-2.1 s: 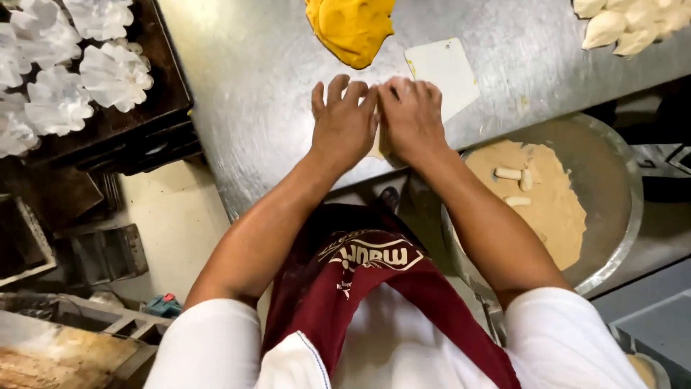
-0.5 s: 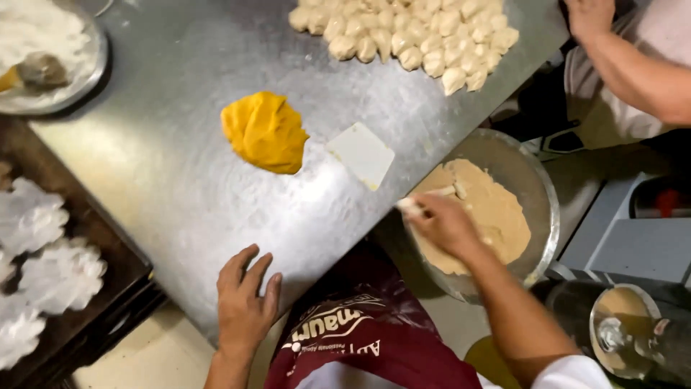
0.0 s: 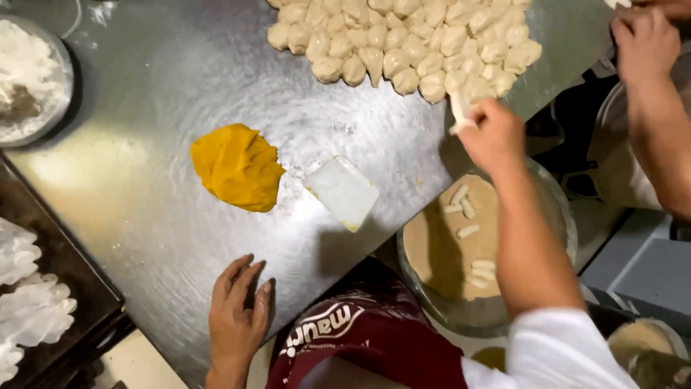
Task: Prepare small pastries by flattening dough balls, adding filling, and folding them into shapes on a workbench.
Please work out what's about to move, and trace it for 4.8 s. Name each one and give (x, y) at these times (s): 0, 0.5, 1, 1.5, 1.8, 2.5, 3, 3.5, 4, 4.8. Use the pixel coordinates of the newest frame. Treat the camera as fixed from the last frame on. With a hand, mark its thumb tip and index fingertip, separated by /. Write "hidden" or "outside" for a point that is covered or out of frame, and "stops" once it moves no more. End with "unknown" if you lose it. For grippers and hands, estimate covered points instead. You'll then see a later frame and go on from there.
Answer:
pale dough piece: (459, 112) (440, 123) (297, 253) (321, 232) (330, 233) (245, 260) (269, 248) (293, 238) (308, 248) (290, 239)
pinch of yellow filling: hidden hidden hidden hidden hidden (278, 129) (271, 250) (293, 234) hidden hidden
left hand: (266, 282)/(259, 262) (224, 331)/(219, 310) (217, 335)/(211, 316) (309, 245)/(300, 245) (322, 229)/(306, 227) (246, 258)/(244, 252) (270, 255)/(268, 224) (306, 245)/(286, 217) (312, 253)/(313, 239) (328, 295)/(315, 252)
right hand: (470, 132)/(468, 126) (430, 136)/(437, 115) (277, 252)/(289, 227) (276, 155)/(265, 157) (263, 132)/(257, 123) (274, 133)/(270, 117) (289, 235)/(282, 215) (305, 234)/(296, 227) (314, 237)/(294, 219) (294, 255)/(282, 227)

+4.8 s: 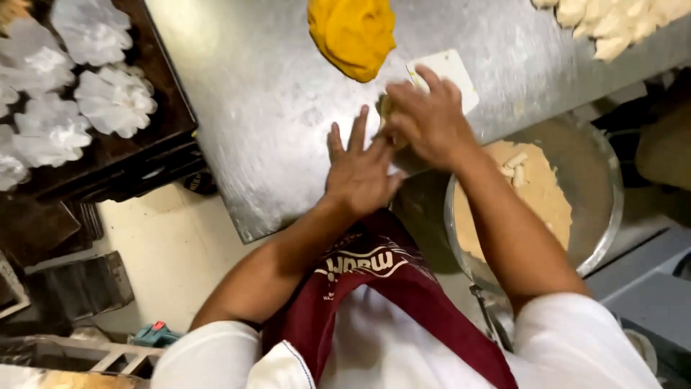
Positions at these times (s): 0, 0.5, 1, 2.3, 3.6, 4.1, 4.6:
pale dough piece: (385, 111) (391, 130) (390, 130) hidden (496, 177) stops
pale dough piece: hidden hidden hidden hidden outside (457, 49) (353, 149)
left hand: (405, 180)/(402, 137) (385, 189)/(391, 154) (401, 127)/(395, 112) (311, 169)/(310, 153) (337, 114)/(337, 97) (324, 170)/(322, 172) (350, 157)/(345, 130)
right hand: (388, 127)/(382, 95) (398, 183)/(394, 162) (413, 125)/(412, 110) (350, 143)/(375, 100) outside (328, 135)/(320, 107) outside

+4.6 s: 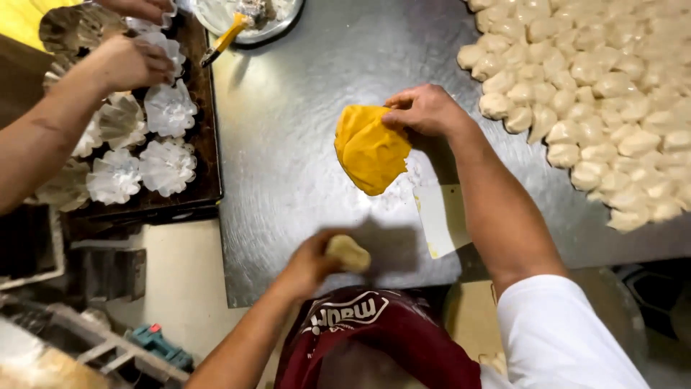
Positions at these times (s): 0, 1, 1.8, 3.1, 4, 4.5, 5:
pale dough piece: (348, 253) (348, 239) (395, 241) (389, 241) (391, 253) (392, 246) (385, 258)
left hand: (342, 261)/(347, 232) (352, 253)/(350, 217) (393, 241)/(392, 234) (380, 303)/(395, 270) (396, 239)/(400, 218) (375, 288)/(382, 256) (367, 300)/(372, 267)
right hand: (384, 121)/(387, 110) (364, 245)/(362, 234) (408, 237)/(395, 237) (381, 185)/(391, 153) (401, 229)/(408, 224) (383, 268)/(384, 259) (383, 277)/(382, 271)

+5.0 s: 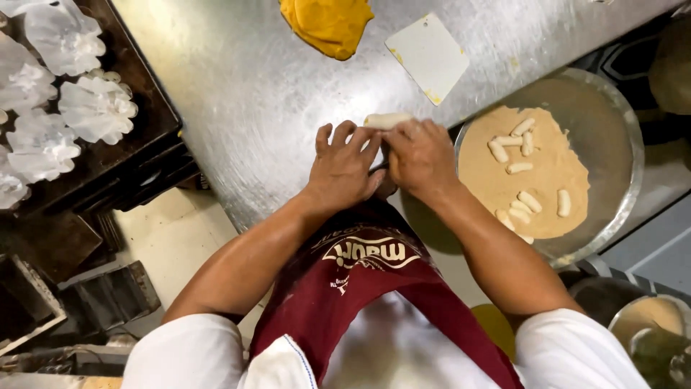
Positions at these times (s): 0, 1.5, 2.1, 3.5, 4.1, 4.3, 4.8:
white plastic dough scraper: (426, 57) (426, 39) outside stops
pale dough piece: hidden outside (443, 53) (397, 36) (462, 24) (477, 28) (476, 27)
pinch of yellow filling: hidden hidden hidden (394, 46) (454, 33) (458, 33) (466, 33)
left hand: (383, 176)/(376, 140) (428, 110)/(432, 65) (398, 33)/(386, 6) (394, 38)/(393, 37) (462, 52)/(453, 21) (461, 41)/(466, 32) (478, 103)/(469, 59)
right hand: (392, 139)/(388, 136) outside (440, 20)/(435, 21) (430, 37)/(414, 3) (471, 37)/(469, 27) (469, 38)/(470, 16) (433, 16)/outside

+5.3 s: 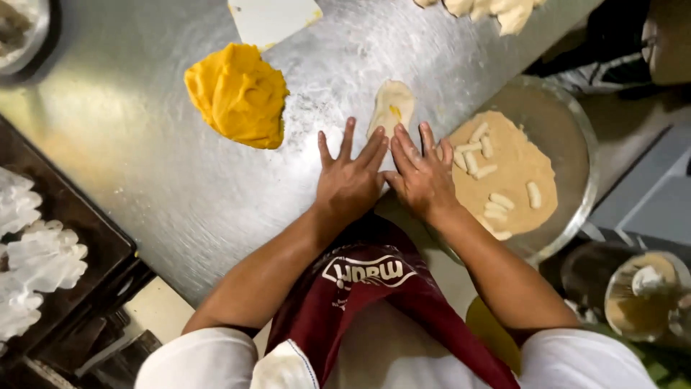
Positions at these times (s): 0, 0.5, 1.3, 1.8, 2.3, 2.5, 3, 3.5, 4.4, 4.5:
pale dough piece: (392, 113) (398, 117) (379, 138) hidden hidden hidden hidden hidden hidden hidden
pale dough piece: hidden hidden hidden hidden hidden outside (441, 70) (350, 154) (304, 143) (299, 154)
pinch of yellow filling: hidden hidden hidden hidden hidden hidden hidden hidden (296, 127) (304, 146)
left hand: (384, 173)/(387, 139) (393, 140)/(386, 127) (377, 172)/(378, 151) (343, 168)/(338, 151) (351, 149)/(341, 133) (347, 148)/(341, 132) (332, 159)/(331, 142) (338, 154)/(323, 144) (282, 141)/(294, 134) (287, 143)/(297, 135)
right hand: (384, 169)/(391, 137) (404, 131)/(400, 116) (392, 143)/(385, 136) (341, 100)/(363, 45) (521, 60)/(516, 47) outside (445, 77)/(456, 54) (308, 98)/(295, 77) (304, 127)/(285, 108) (315, 152)/(282, 116)

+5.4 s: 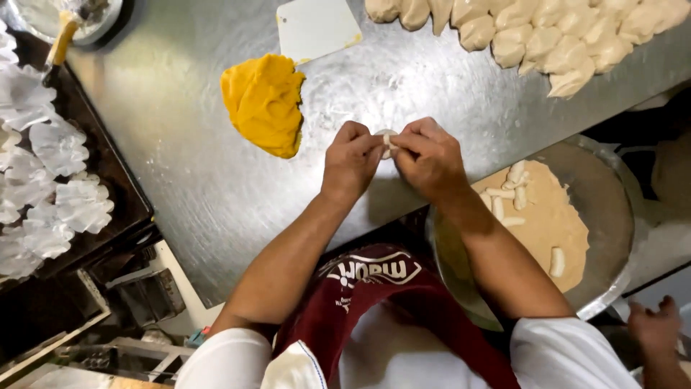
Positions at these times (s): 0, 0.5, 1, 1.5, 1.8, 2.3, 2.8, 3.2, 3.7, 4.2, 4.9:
pale dough piece: (387, 144) (376, 141) (355, 142) (378, 140) (381, 133) (377, 156) hidden hidden hidden hidden hidden
pale dough piece: hidden hidden hidden hidden hidden hidden hidden hidden hidden (388, 136) (372, 179)
left hand: (383, 146)/(383, 138) (397, 201)/(389, 160) (366, 203)/(369, 163) (363, 178)/(363, 160) (371, 156)/(376, 138) (364, 190)/(362, 160) (328, 210)/(329, 201) (284, 233)/(289, 228) (253, 204)/(257, 194) (262, 219)/(266, 209) (365, 188)/(357, 172)
right hand: (394, 147)/(389, 136) (389, 126)/(380, 99) (356, 155)/(366, 126) (374, 178)/(380, 157) (383, 151)/(382, 138) (366, 182)/(376, 167) (338, 148)/(362, 112) (326, 113)/(355, 65) (405, 96)/(403, 78) (395, 157)/(388, 153) (293, 101)/(285, 74)

